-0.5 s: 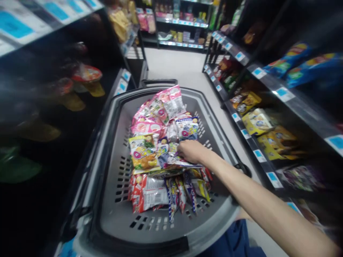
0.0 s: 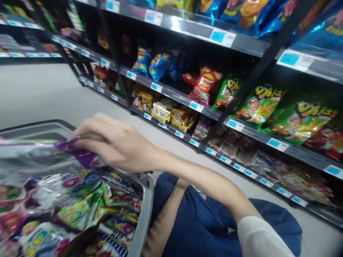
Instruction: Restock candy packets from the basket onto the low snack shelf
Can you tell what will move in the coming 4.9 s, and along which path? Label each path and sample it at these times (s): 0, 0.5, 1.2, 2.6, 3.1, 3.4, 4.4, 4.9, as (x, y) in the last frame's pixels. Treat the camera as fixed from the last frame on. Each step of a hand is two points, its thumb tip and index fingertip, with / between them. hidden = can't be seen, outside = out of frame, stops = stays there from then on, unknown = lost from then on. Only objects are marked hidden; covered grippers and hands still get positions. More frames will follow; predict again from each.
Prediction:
purple grape gummy candy packet: (72, 149) (215, 172) (217, 170) (218, 176) (217, 177) (210, 177) (220, 176) (221, 176)
right hand: (80, 142)/(70, 144) (227, 163)/(225, 163) (233, 172)/(226, 172) (228, 171)/(225, 178) (225, 171)/(222, 177) (217, 172)/(214, 170) (228, 171)/(215, 171) (229, 171)/(215, 170)

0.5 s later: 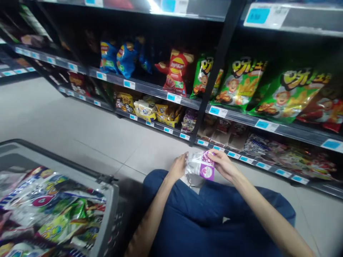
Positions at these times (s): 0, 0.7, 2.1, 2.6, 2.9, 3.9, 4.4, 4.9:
purple grape gummy candy packet: (200, 165) (205, 163) (206, 168) (205, 169) (199, 170) (210, 167) stops
left hand: (191, 166)/(191, 153) (199, 173)/(197, 177) (204, 183)/(200, 186) (205, 182)/(201, 186) (202, 182)/(198, 186) (200, 180)/(204, 179) stops
right hand: (207, 155)/(207, 155) (220, 162)/(214, 163) (216, 161)/(215, 169) (214, 162)/(213, 168) (206, 164)/(206, 161) (217, 162)/(204, 163) stops

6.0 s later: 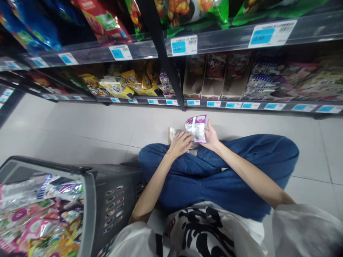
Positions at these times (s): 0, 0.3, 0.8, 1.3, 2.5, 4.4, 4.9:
purple grape gummy candy packet: (196, 128) (196, 130) (197, 131) (197, 131) (197, 139) (195, 146) (196, 141)
left hand: (191, 141)/(194, 136) (188, 141)/(191, 129) (193, 139)/(193, 133) (195, 142)/(193, 132) (192, 149)/(194, 140) unknown
right hand: (205, 120)/(191, 126) (199, 123)/(193, 125) (198, 122)/(197, 126) (200, 121)/(199, 126) (203, 140)/(199, 132) (202, 148)/(198, 139) (198, 140)/(195, 138)

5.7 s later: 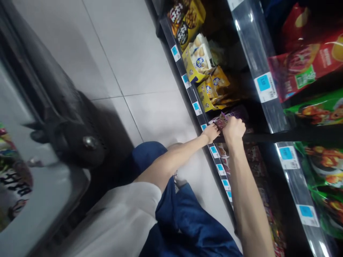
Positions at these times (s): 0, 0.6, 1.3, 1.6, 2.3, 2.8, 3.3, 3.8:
left hand: (212, 140)/(218, 132) (216, 137)/(218, 135) (216, 137)/(217, 136) (215, 136)/(217, 136) (215, 129)/(216, 129) (212, 133)/(214, 132) (210, 133)/(213, 131) (205, 140)/(209, 137)
right hand: (229, 125)/(229, 123) (220, 125)/(226, 120) (221, 129)/(228, 121) (218, 127)/(223, 120) (220, 128)/(220, 121) (215, 197)/(211, 194) (210, 198)/(206, 192) (204, 197)/(201, 190)

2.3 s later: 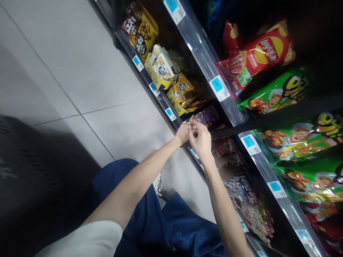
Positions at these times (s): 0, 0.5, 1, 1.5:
left hand: (190, 130)/(192, 130) (189, 134)/(190, 133) (188, 135)/(190, 132) (182, 143)/(186, 139)
right hand: (191, 129)/(190, 122) (203, 197)/(199, 195) (198, 199)/(194, 195) (193, 200)/(190, 194)

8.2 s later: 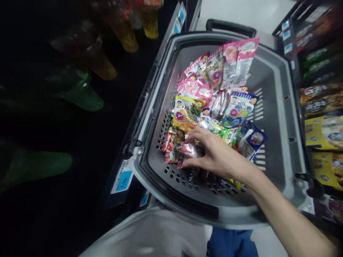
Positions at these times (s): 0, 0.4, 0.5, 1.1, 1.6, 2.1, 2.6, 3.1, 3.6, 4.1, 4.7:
red and white cola gummy candy packet: (186, 151) (217, 107) (245, 104) outside (297, 256) (293, 253) outside outside outside outside outside
right hand: (182, 161)/(185, 145) (230, 116)/(227, 96) (275, 112)/(260, 86) outside outside outside/(276, 247) outside outside outside outside outside

